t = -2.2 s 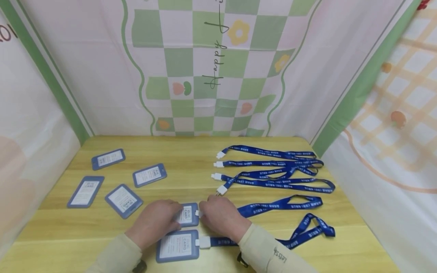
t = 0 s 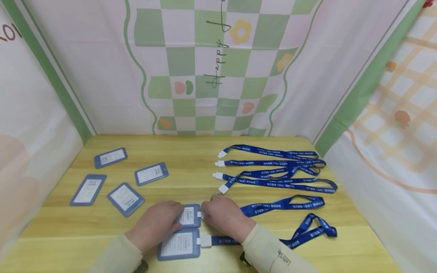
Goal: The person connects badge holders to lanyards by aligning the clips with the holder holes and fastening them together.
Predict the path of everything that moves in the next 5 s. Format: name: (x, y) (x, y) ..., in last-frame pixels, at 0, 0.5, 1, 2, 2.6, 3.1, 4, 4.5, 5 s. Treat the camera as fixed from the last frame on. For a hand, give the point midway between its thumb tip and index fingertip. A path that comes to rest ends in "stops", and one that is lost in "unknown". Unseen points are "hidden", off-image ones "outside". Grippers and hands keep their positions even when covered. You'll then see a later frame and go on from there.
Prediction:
right hand: (212, 215) (214, 215) (222, 217) (240, 212) (251, 208) (250, 199) (231, 191) (229, 191) (227, 175)

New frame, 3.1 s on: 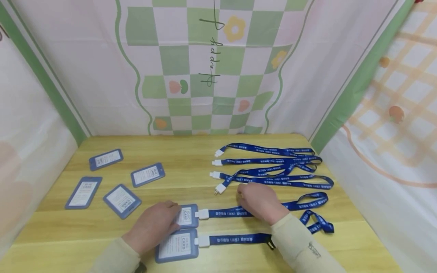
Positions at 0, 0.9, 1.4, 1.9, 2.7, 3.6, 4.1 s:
right hand: (247, 198) (228, 190) (226, 190) (224, 174) (223, 166) (224, 169) (225, 174)

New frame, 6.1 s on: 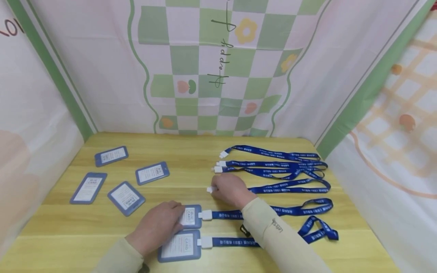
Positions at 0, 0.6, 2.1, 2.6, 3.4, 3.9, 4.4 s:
left hand: (193, 218) (193, 217) (194, 216) (194, 216) (176, 204) (161, 204) (158, 207)

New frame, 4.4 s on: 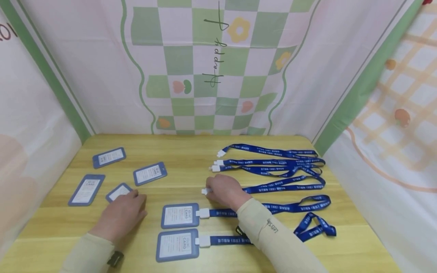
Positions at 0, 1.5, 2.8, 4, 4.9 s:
blue badge holder: (125, 199) (141, 201) (146, 201) (151, 199) (151, 200)
left hand: (156, 207) (165, 206) (169, 205) (172, 204) (173, 203)

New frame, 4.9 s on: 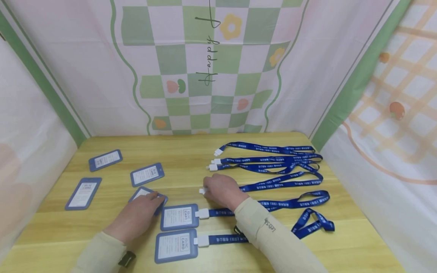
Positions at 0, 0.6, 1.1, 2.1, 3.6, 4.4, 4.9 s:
blue badge holder: (148, 201) (148, 201) (149, 201) (150, 201) (151, 196) (161, 193) (162, 193)
left hand: (171, 204) (172, 205) (172, 205) (172, 205) (170, 196) (175, 193) (177, 192)

